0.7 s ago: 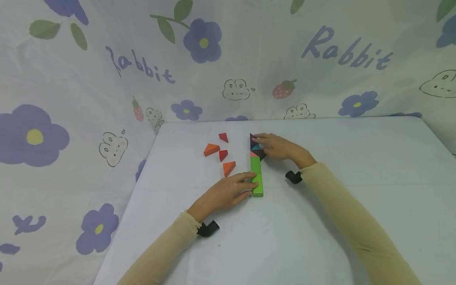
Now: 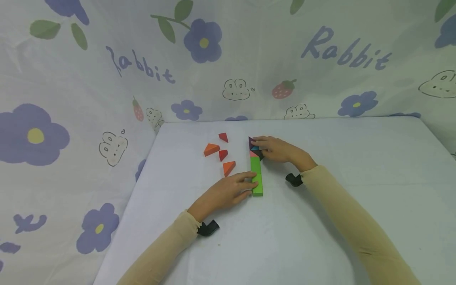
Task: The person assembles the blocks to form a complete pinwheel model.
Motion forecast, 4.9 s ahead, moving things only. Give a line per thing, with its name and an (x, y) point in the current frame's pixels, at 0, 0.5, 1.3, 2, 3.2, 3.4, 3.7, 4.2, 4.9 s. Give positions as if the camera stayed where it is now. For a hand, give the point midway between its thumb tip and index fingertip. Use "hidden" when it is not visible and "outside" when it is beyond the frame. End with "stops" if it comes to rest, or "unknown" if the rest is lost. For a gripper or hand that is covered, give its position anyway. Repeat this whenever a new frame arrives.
small red triangle block: (224, 137) (224, 137) (224, 137) (224, 137) (234, 141) (235, 141) (238, 143) (243, 145) (247, 147)
left hand: (251, 191) (251, 191) (251, 191) (243, 173) (229, 143) (229, 143) (233, 144) (237, 146) (240, 149)

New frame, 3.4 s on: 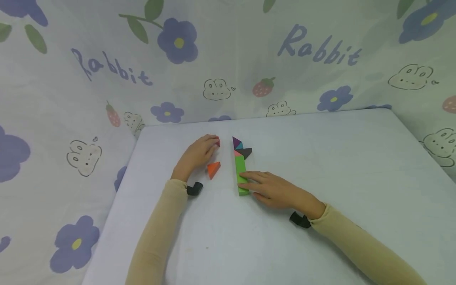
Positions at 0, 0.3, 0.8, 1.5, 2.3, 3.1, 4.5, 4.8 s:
small red triangle block: (218, 142) (222, 144) (227, 145) (231, 147) stops
left hand: (212, 144) (216, 145) (221, 146) (224, 149) (226, 150) (226, 150) (193, 149) (196, 148)

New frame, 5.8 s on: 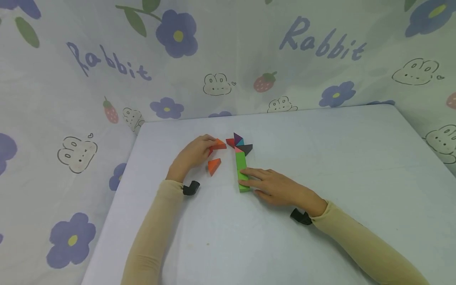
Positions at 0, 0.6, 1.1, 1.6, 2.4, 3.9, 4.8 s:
orange triangle block: (214, 165) (214, 165) (214, 165) (214, 165) (214, 165) (189, 168) hidden
left hand: (209, 147) (216, 149) (217, 150) (217, 151) (204, 143) (194, 158) (205, 161)

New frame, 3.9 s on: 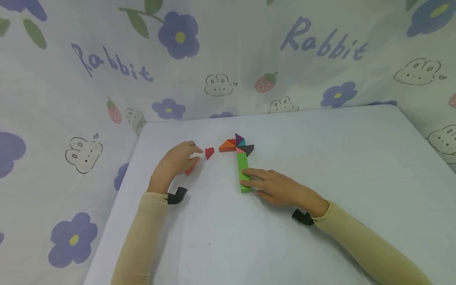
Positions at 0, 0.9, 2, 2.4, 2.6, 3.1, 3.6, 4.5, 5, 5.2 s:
small red triangle block: (209, 152) (216, 156) (228, 151) (230, 150) stops
orange triangle block: (190, 169) hidden (188, 162) (188, 162) (188, 162) (188, 162) (188, 162) (188, 162) (190, 163) (201, 160)
left hand: (195, 158) (207, 161) (217, 161) (219, 160) (220, 160) (221, 159) (221, 159) (180, 155) (183, 167) (193, 164)

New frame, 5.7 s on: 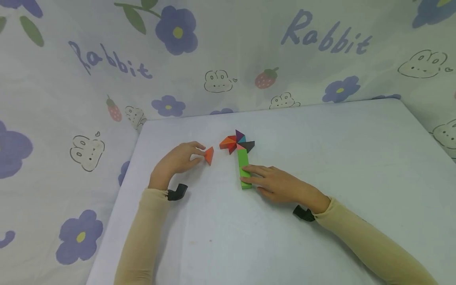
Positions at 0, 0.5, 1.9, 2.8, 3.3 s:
orange triangle block: (209, 155) (222, 159) (232, 161) (236, 153) (235, 152)
left hand: (198, 159) (213, 166) (222, 171) (226, 162) (226, 161)

